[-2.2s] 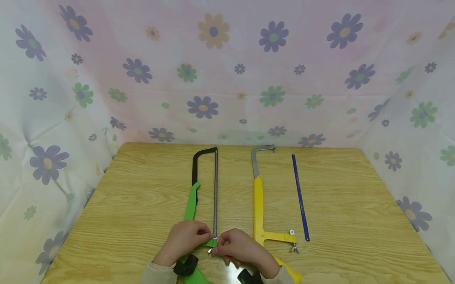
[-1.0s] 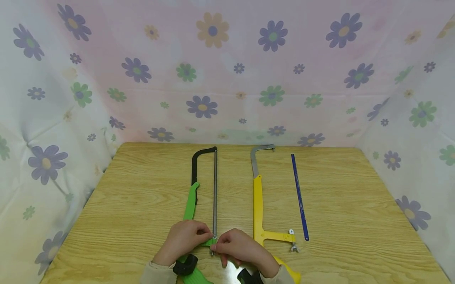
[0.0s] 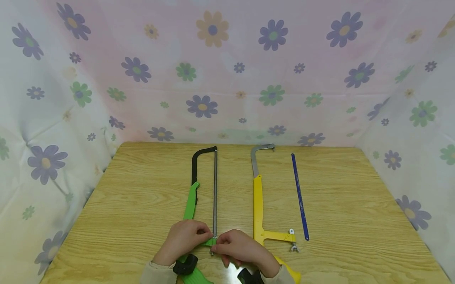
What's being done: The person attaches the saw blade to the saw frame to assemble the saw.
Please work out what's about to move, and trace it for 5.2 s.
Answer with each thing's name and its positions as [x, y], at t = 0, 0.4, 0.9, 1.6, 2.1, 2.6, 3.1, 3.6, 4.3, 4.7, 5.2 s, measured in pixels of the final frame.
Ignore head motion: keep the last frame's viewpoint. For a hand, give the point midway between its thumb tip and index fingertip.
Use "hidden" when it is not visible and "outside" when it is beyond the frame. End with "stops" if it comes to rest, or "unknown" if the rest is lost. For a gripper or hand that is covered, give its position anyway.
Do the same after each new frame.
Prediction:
right hand: [219, 254] [218, 255] [220, 254] [219, 255] [220, 255] [220, 256] [220, 256] [220, 256] [219, 253] [219, 245] [218, 235]

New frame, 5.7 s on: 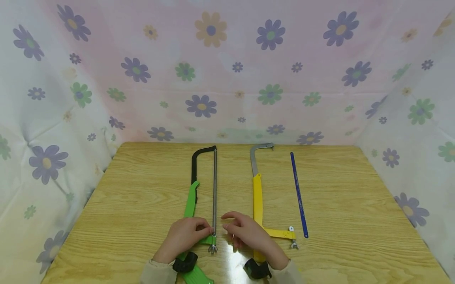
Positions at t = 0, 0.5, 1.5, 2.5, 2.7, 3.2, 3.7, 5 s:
blue saw blade: [299, 195] [299, 195] [299, 193] [305, 195] [311, 197] [313, 198] [318, 200] [310, 200]
left hand: [216, 233] [219, 223] [275, 226] [290, 238] [290, 238] [291, 240] [291, 241] [288, 237]
right hand: [226, 223] [241, 213] [306, 183] [314, 201] [320, 202] [324, 204] [329, 207] [319, 209]

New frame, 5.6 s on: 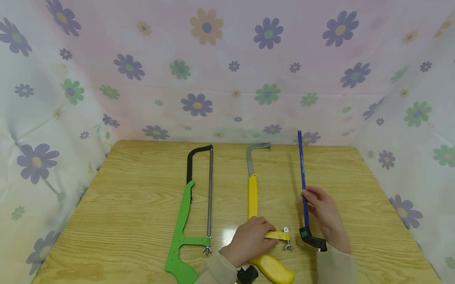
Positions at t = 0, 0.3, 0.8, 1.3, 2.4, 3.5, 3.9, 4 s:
blue saw blade: [304, 180] [301, 179] [290, 188] [282, 192] [279, 187] [274, 189] stops
right hand: [309, 190] [303, 187] [294, 191] [288, 193] [285, 191] [282, 197] stops

